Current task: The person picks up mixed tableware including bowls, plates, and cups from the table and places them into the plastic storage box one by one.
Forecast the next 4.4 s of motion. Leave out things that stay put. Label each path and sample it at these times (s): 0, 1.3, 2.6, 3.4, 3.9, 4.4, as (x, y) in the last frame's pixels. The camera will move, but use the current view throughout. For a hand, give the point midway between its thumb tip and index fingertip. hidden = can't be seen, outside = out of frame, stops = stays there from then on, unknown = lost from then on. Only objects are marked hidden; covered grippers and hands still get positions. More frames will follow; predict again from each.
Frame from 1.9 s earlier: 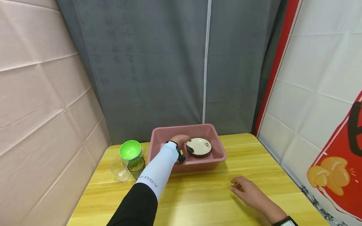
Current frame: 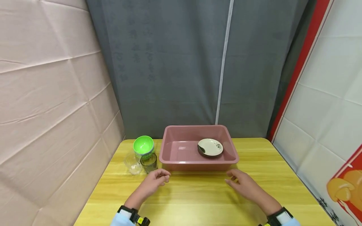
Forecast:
clear glass mug: (134, 164) (134, 164) (134, 179) (181, 186) (198, 188) (200, 188)
left hand: (168, 177) (122, 160) (123, 174) (173, 180) (190, 182) (193, 181)
right hand: (226, 180) (226, 183) (225, 185) (214, 185) (205, 183) (208, 183)

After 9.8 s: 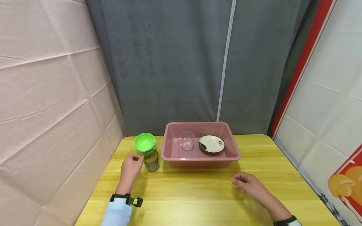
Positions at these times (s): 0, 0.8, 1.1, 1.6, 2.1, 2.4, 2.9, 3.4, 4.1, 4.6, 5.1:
smoky gray glass tumbler: (151, 160) (149, 162) (148, 169) (163, 180) (182, 184) (193, 187) (198, 185) (200, 183) (208, 181) (211, 171) (203, 147)
left hand: (141, 160) (140, 161) (139, 166) (154, 175) (174, 179) (184, 181) (189, 179) (193, 178) (185, 178) (163, 178) (158, 178)
right hand: (233, 181) (233, 185) (233, 183) (226, 182) (216, 181) (207, 181) (204, 181) (208, 180) (215, 178) (218, 167) (210, 143)

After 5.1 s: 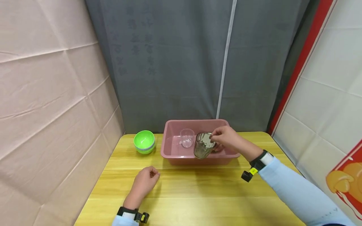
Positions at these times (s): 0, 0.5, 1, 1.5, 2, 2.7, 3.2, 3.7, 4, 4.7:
smoky gray glass tumbler: (204, 145) (195, 130) (189, 126) (188, 130) stops
right hand: (211, 141) (202, 126) (196, 123) (194, 128) (193, 131) (196, 131) (216, 140) (236, 162) (234, 171) (232, 173)

